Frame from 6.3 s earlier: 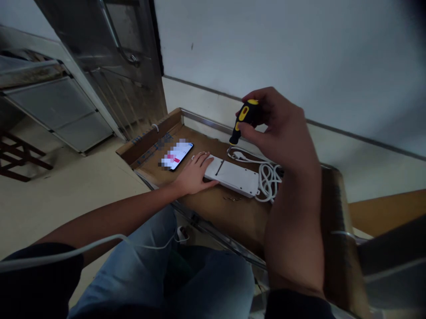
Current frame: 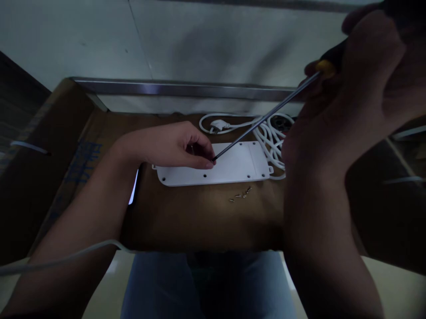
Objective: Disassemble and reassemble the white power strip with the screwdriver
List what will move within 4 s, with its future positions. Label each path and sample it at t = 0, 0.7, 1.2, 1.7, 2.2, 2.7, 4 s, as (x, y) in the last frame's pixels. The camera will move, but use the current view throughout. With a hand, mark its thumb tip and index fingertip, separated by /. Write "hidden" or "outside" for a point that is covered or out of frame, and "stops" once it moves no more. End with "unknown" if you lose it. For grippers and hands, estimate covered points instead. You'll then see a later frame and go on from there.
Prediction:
black and yellow screwdriver: (324, 69) (409, 60) (368, 63) (159, 51) (128, 54) (98, 62) (52, 60)
small metal screw: (214, 161) (242, 194) hidden hidden hidden hidden hidden
left hand: (214, 168)/(212, 167) (239, 198)/(232, 202) (177, 142)/(171, 139) (164, 118)/(164, 136) (136, 68)/(156, 93) unknown
right hand: (382, 21)/(333, 49) outside/(406, 43) outside/(371, 55) (139, 22)/(167, 35) (104, 59)/(130, 53) (84, 85)/(117, 80) unknown

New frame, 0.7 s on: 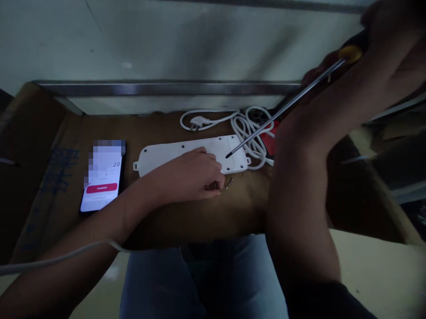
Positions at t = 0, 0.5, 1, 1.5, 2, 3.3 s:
black and yellow screwdriver: (347, 56) (307, 62) (111, 58) (82, 61) (51, 69) outside
left hand: (220, 190)/(215, 195) (157, 143)/(152, 139) (141, 120)/(144, 137) (99, 72)/(126, 96) unknown
right hand: (391, 2)/(344, 41) (353, 14)/(311, 54) (81, 32)/(118, 41) (57, 67)/(86, 59) (39, 94)/(78, 86) unknown

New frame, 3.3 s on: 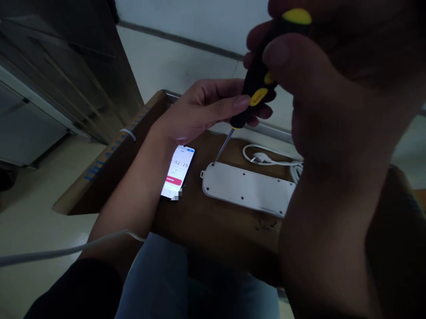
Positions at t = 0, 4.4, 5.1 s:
black and yellow screwdriver: (240, 120) (243, 111) (244, 106)
left hand: (250, 100)/(268, 102) (252, 102)/(262, 96) unknown

